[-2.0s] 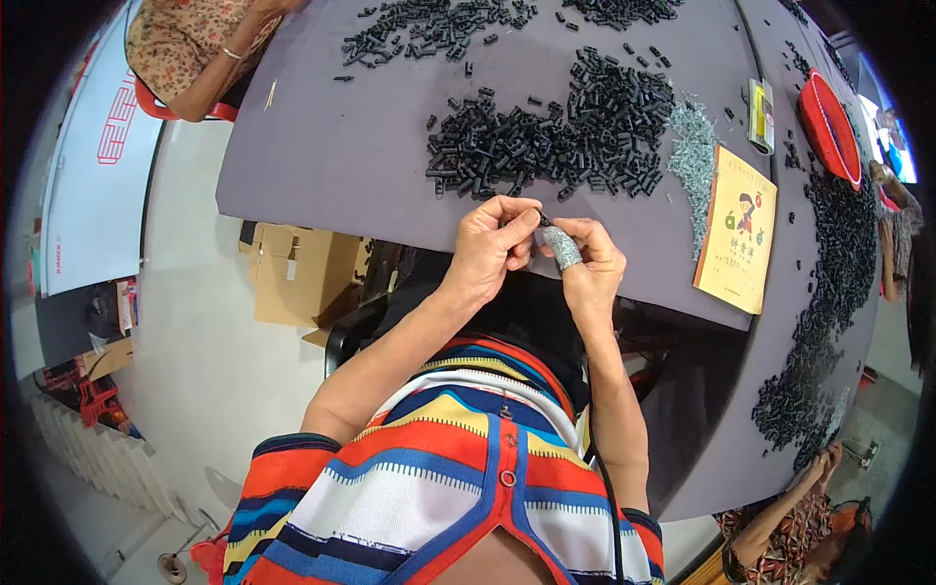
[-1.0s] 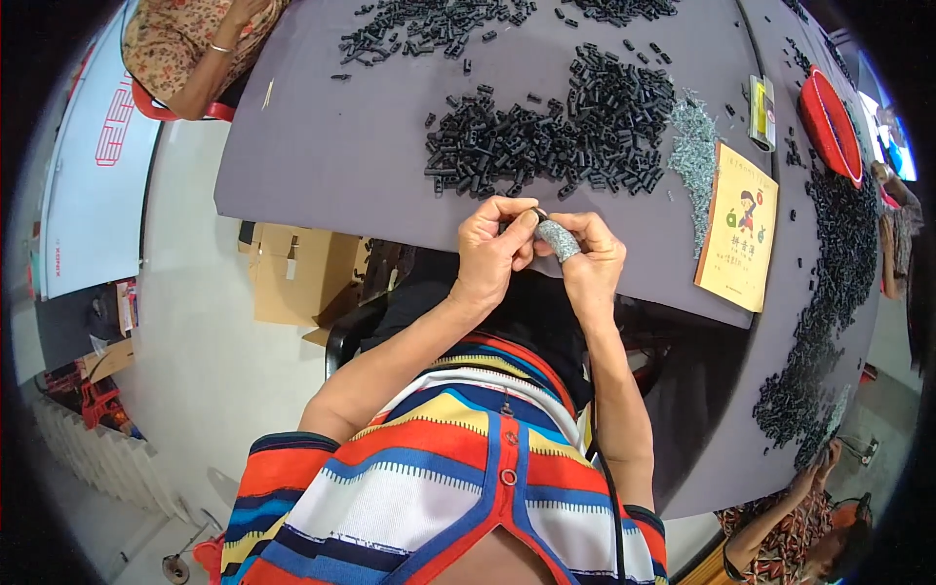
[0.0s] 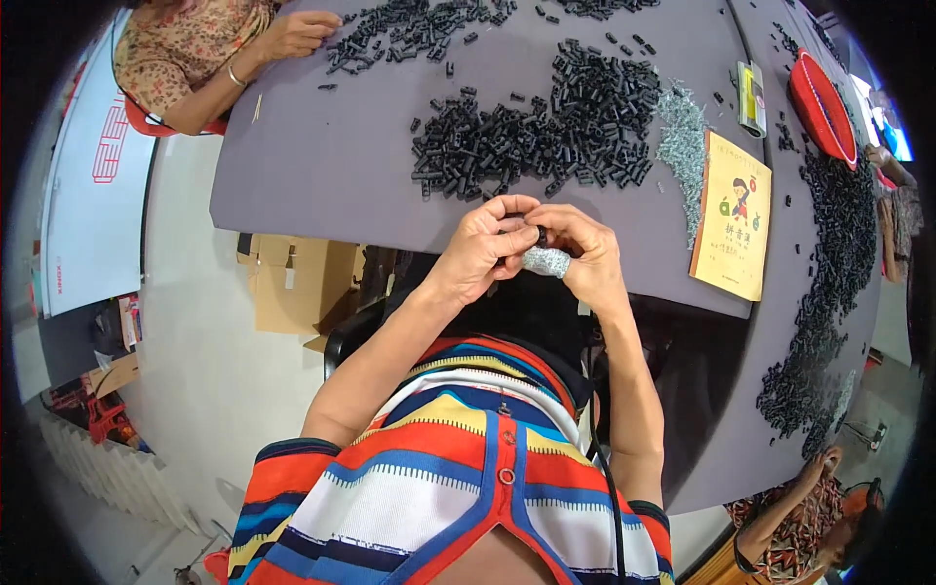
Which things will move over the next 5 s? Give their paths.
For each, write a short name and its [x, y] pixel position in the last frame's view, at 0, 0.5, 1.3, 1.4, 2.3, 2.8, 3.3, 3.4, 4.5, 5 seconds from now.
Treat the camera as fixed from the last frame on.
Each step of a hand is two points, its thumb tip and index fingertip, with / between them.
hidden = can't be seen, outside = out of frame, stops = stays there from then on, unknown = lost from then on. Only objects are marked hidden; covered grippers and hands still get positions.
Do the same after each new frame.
black plastic clip half: hidden hidden hidden hidden [521, 208] [521, 208] [521, 208] [521, 208] [527, 214] [539, 227]
left hand: [536, 227]/[535, 208] [533, 233]/[534, 213] [525, 226]/[529, 204] [505, 226]/[520, 212] [361, 265]/[363, 254] [436, 274]/[436, 268] [516, 250]/[518, 245] [523, 249]/[522, 243] [526, 222]/[526, 203] [537, 240]/[540, 219]
right hand: [534, 251]/[535, 222] [528, 251]/[531, 224] [522, 256]/[526, 217] [527, 254]/[535, 208] [547, 241]/[546, 224] [587, 244]/[586, 228] [676, 224]/[674, 200] [673, 217]/[669, 192] [599, 255]/[594, 235] [563, 249]/[560, 227]

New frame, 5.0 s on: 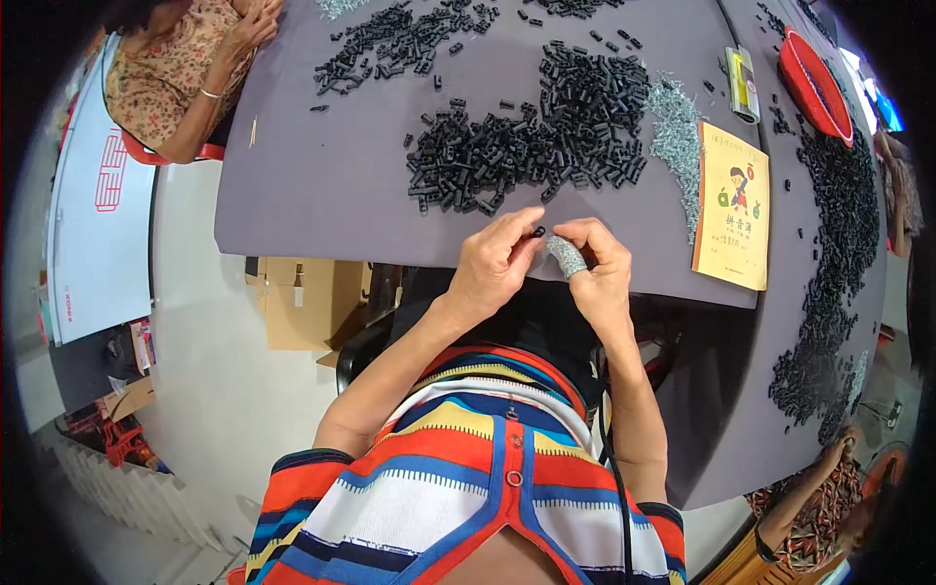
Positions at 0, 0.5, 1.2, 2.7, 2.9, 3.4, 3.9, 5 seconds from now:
right hand: [564, 251]/[559, 231] [569, 255]/[559, 243] [556, 201]/[529, 168] [593, 209]/[575, 180] [581, 210]/[562, 183] [578, 209]/[560, 185] [569, 238]/[565, 216] [560, 245]/[556, 228]

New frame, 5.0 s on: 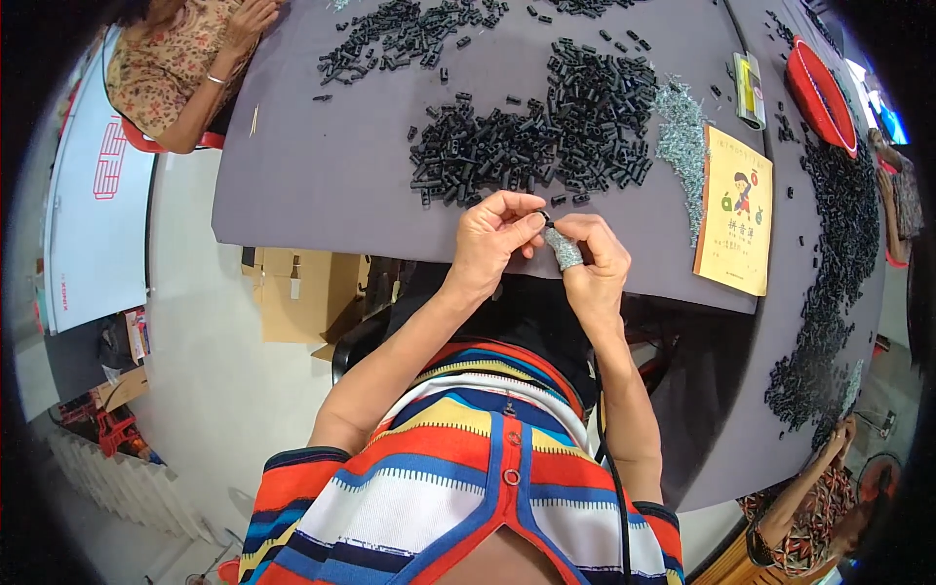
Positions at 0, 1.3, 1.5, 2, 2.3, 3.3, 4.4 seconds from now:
black plastic clip half: [543, 215] [547, 229] [547, 228] [549, 235] [543, 236] stops
black plastic clip half: [550, 224] [551, 238] [552, 236] [553, 240] [547, 241] [538, 243] [538, 242]
right hand: [562, 243]/[559, 226] [534, 249]/[537, 218] [529, 250]/[539, 221] [531, 250]/[541, 226] [524, 249]/[537, 230] [673, 226]/[665, 191] [665, 238]/[658, 215]

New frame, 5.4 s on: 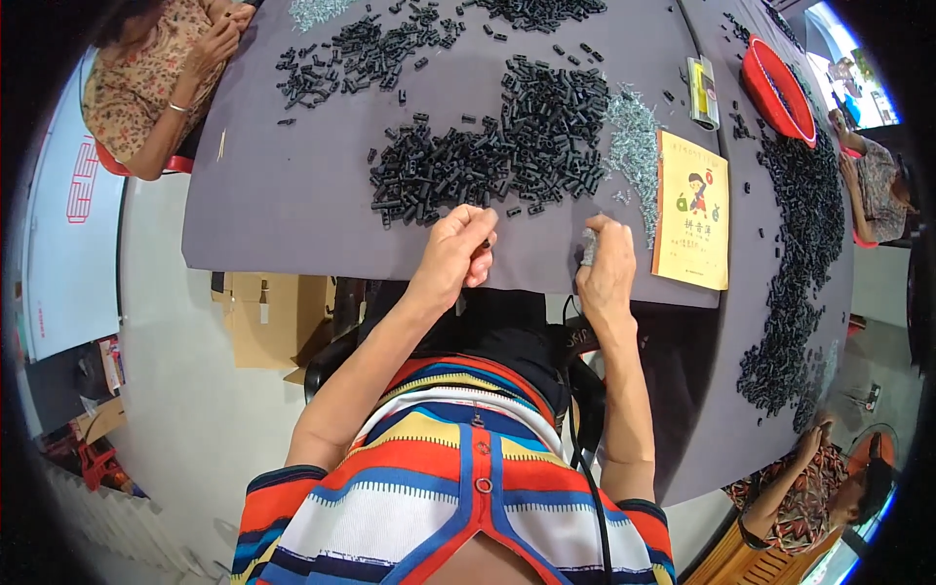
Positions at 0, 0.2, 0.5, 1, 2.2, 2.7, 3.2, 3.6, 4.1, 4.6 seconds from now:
left hand: [491, 215]/[490, 228] [522, 224]/[506, 231] [534, 215]/[531, 201] [534, 222]/[532, 214] [506, 243]/[507, 232] [495, 235]/[500, 228] [497, 234]/[502, 229] [501, 236]/[505, 233] stops
right hand: [597, 253]/[592, 224] [593, 251]/[592, 222] [588, 248]/[586, 225] [582, 250]/[582, 230] [541, 266]/[527, 232] [518, 231]/[509, 209] [535, 232]/[535, 214] [535, 238]/[532, 218] [533, 248]/[530, 231] [534, 258]/[526, 237]

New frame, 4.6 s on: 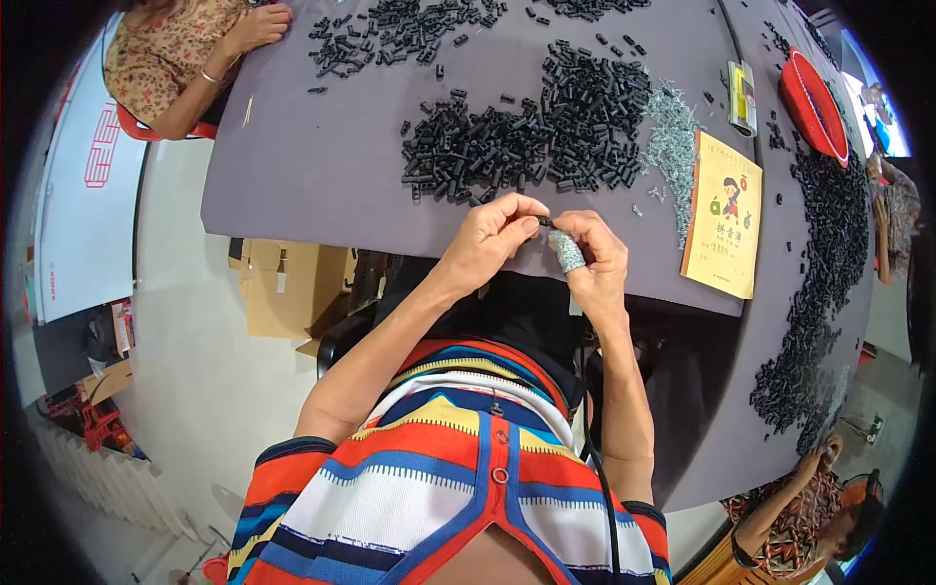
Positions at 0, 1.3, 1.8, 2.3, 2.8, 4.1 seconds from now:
black plastic clip half: [550, 224] [545, 231] [542, 242] hidden hidden hidden
left hand: [533, 219]/[543, 218] [536, 208]/[548, 211] [537, 218]/[546, 227] [538, 228]/[543, 229] [547, 225]/[544, 227] [547, 230]/[530, 239]
right hand: [564, 246]/[558, 224] [549, 244]/[552, 225] [532, 249]/[530, 208] [525, 243]/[529, 213] [540, 242]/[536, 211] [535, 240]/[542, 219]

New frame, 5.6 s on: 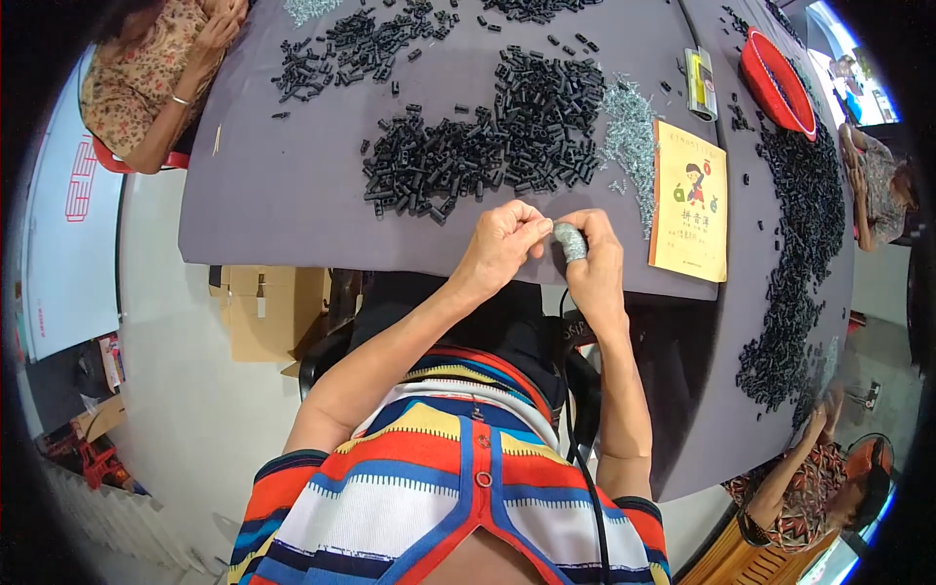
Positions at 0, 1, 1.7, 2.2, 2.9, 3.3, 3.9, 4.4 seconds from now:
left hand: [548, 223]/[544, 233] [540, 219]/[543, 227] [534, 216]/[534, 230] [535, 216]/[533, 225] [542, 228]/[544, 234] [540, 225]/[540, 232] [533, 233]/[535, 237] [525, 196]/[519, 187]
right hand: [582, 239]/[573, 222] [560, 244]/[554, 229] [550, 233]/[546, 230] [555, 238]/[548, 232] [560, 239]/[552, 228] [614, 218]/[619, 197] [557, 245]/[546, 226] [557, 239]/[554, 226]

